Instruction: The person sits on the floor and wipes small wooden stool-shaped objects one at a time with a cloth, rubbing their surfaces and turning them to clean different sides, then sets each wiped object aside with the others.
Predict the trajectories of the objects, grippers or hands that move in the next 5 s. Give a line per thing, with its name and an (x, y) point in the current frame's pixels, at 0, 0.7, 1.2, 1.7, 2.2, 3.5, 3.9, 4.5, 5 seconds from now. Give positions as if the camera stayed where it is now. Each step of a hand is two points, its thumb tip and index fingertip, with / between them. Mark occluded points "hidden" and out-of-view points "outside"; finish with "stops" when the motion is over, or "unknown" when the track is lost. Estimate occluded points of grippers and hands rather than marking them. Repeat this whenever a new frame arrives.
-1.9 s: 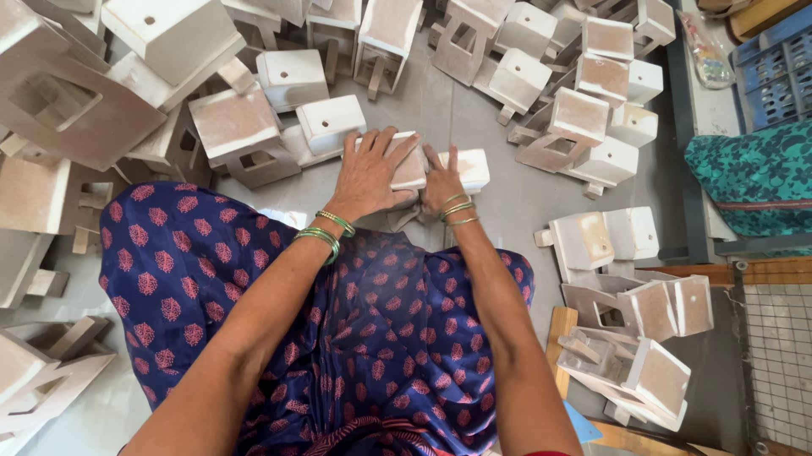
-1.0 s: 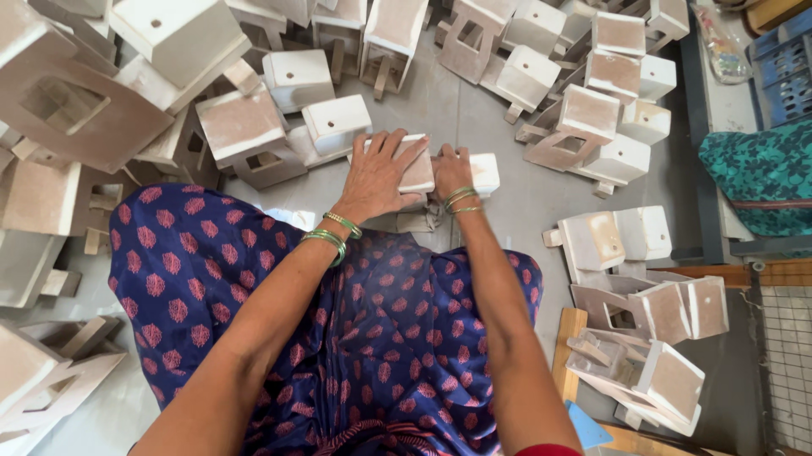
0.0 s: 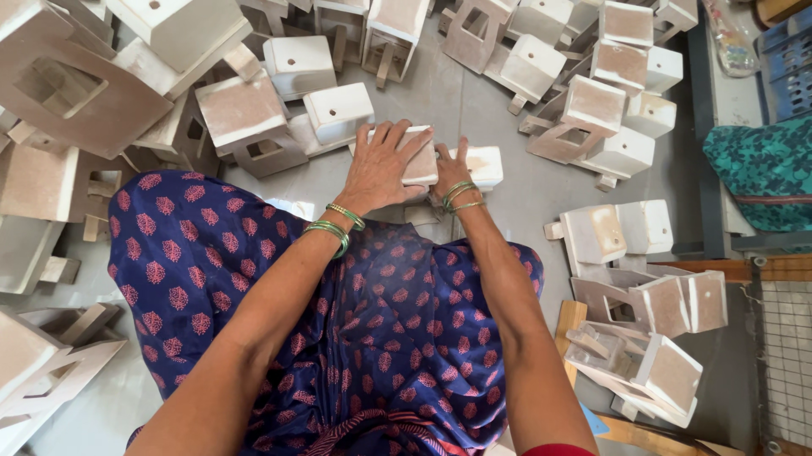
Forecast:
white wooden toy truck body: (434, 166) (434, 168) (425, 133) stops
grey wiping cloth: (426, 209) (436, 201) (484, 203) (444, 186) (417, 209) (420, 207) (414, 202) (425, 195) (421, 205)
left hand: (421, 192)/(429, 131) (422, 192)/(430, 128) (444, 150)/(401, 105) (433, 138)/(422, 124) stops
right hand: (428, 185)/(424, 168) (441, 196)/(442, 170) (488, 199)/(515, 181) (445, 175)/(453, 166) (427, 215)/(427, 187) (437, 201)/(438, 182) (414, 197)/(419, 185) (434, 189)/(425, 172) (438, 197)/(431, 181)

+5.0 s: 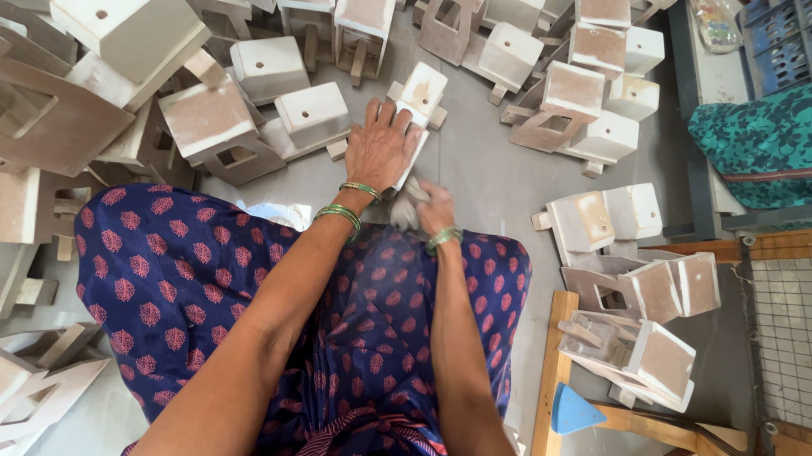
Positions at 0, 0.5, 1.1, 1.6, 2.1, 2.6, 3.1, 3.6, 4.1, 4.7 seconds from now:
white wooden toy truck body: (406, 127) (407, 125) (423, 127) (452, 175) (456, 176) (421, 144) stops
grey wiping cloth: (409, 203) (400, 203) (416, 207) (556, 211) (493, 165) (530, 204) (440, 163) (433, 178) (453, 173) (451, 172)
left hand: (418, 134)/(405, 122) (419, 134)/(405, 123) (438, 145)/(426, 117) (436, 183)/(448, 136) (408, 171)/(422, 121) (396, 174)/(375, 141) stops
right hand: (425, 194)/(417, 178) (405, 206)/(408, 181) (425, 189)/(445, 180) (547, 215)/(570, 202) (474, 171)/(495, 131) (546, 200)/(567, 202) (431, 176)/(442, 158) (424, 170)/(436, 164) (458, 173)/(465, 154) (457, 176)/(461, 154)

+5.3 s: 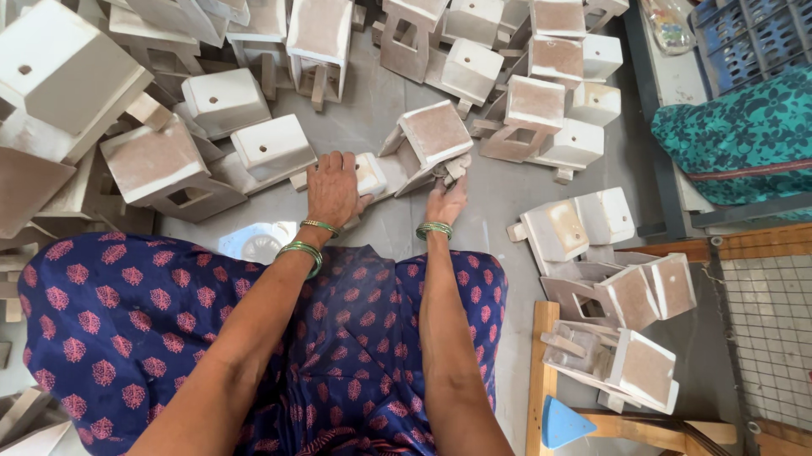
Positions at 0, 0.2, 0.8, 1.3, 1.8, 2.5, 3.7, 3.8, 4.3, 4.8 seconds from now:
white wooden toy truck body: (395, 161) (394, 161) (394, 159) (394, 159) (396, 159) (396, 189) (374, 211) (368, 214) (375, 198) (381, 208)
grey wiping cloth: (452, 170) (461, 172) (441, 177) (443, 186) (389, 212) (446, 203) (412, 176) (412, 184) (477, 176) (348, 211)
left hand: (369, 199)/(351, 165) (369, 198)/(350, 164) (369, 197)/(352, 164) (369, 199)/(351, 164) (369, 200)/(351, 164) (352, 194)/(355, 187) (304, 219)/(330, 217) (302, 215)/(326, 215) (280, 204)/(314, 196) (301, 207)/(309, 215)
right hand: (440, 173)/(457, 161) (449, 170)/(469, 163) (435, 174)/(447, 161) (454, 178)/(462, 174) (417, 188)/(421, 187) (468, 191)/(464, 182) (406, 199)/(401, 162) (396, 207)/(382, 168) (473, 192)/(490, 167) (372, 237)/(345, 215)

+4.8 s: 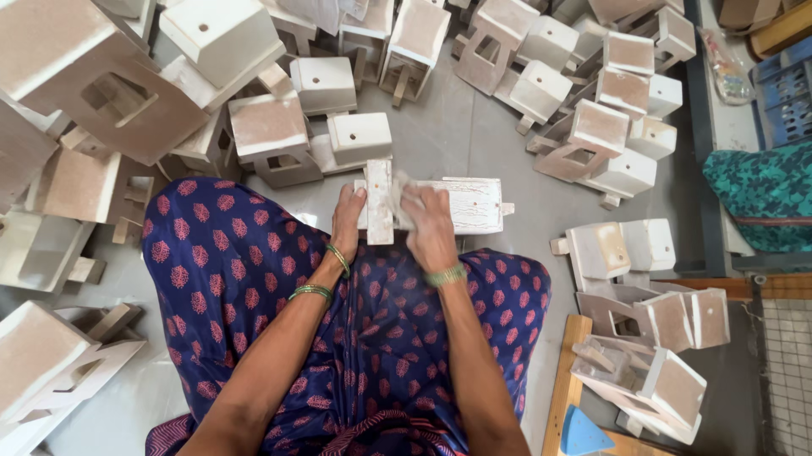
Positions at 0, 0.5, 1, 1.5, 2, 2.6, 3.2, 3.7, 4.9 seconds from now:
white wooden toy truck body: (431, 204) (440, 206) (448, 232) (448, 212) (446, 207) (451, 206) (446, 203) stops
grey wiping cloth: (403, 200) (390, 170) (414, 197) (391, 196) (368, 192) (372, 269) (403, 235) (429, 209) (457, 228)
left hand: (360, 191)/(363, 200) (370, 192)/(377, 188) (391, 207)/(393, 198) (374, 197)/(380, 194) (377, 197)/(390, 192) (372, 189)/(391, 187) (368, 193)/(387, 190) (380, 198)/(385, 191) (379, 198)/(386, 188)
right hand: (422, 228)/(401, 203) (415, 192)/(389, 157) (438, 226)/(413, 188) (404, 222)/(385, 186) (378, 223)/(374, 183) (380, 281)/(380, 243) (428, 255)/(434, 216) (450, 228)/(449, 192) (423, 223)/(418, 186)

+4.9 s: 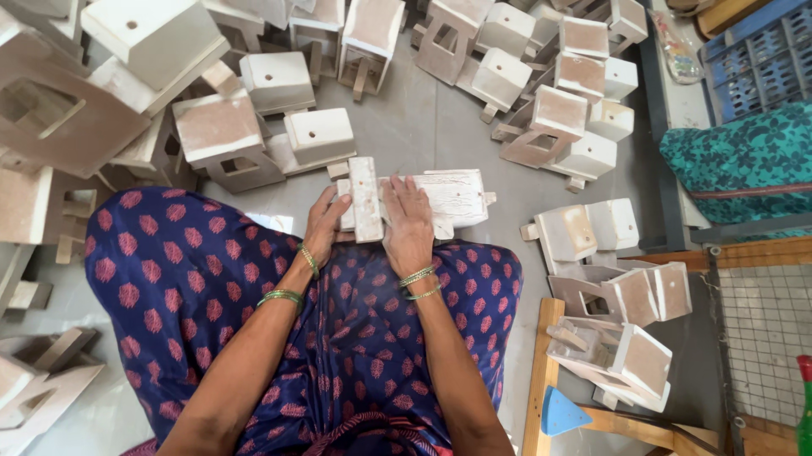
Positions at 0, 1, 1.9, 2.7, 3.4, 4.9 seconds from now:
white wooden toy truck body: (414, 199) (410, 203) (404, 201) (403, 200) (415, 199) (408, 179)
grey wiping cloth: (429, 222) (486, 221) (539, 220) (437, 180) (479, 207) (463, 181)
left hand: (348, 196)/(355, 186) (346, 195)/(347, 186) (339, 196)/(342, 188) (344, 197)/(346, 188) (366, 187)/(366, 174) (374, 194)/(333, 188)
right hand: (395, 219)/(387, 182) (492, 218)/(487, 194) (538, 213)/(553, 209) (417, 220)/(417, 178) (490, 221)/(489, 217) (455, 198)/(458, 171)

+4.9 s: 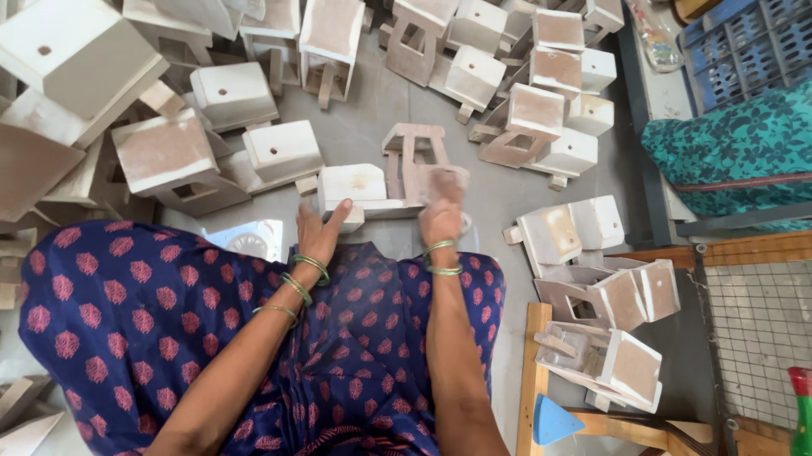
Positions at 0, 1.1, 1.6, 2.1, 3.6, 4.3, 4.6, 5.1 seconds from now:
white wooden toy truck body: (387, 185) (398, 194) (401, 198) (400, 200) (407, 208) (392, 220) stops
grey wiping cloth: (444, 184) (434, 225) (462, 203) (460, 185) (362, 212) (464, 197) (447, 197) (422, 184)
left hand: (351, 203)/(310, 198) (334, 232)/(317, 181) (342, 229)/(336, 169) (338, 219)/(339, 172) (345, 221)/(313, 187) (341, 244)/(317, 186) (344, 247)/(319, 189) (342, 249)/(320, 193)
right hand: (437, 201)/(438, 173) (440, 221)/(430, 208) (486, 191)/(487, 168) (466, 200)/(468, 167) (370, 217)/(361, 197) (475, 213)/(464, 182) (456, 206)/(443, 189) (419, 186)/(410, 180)

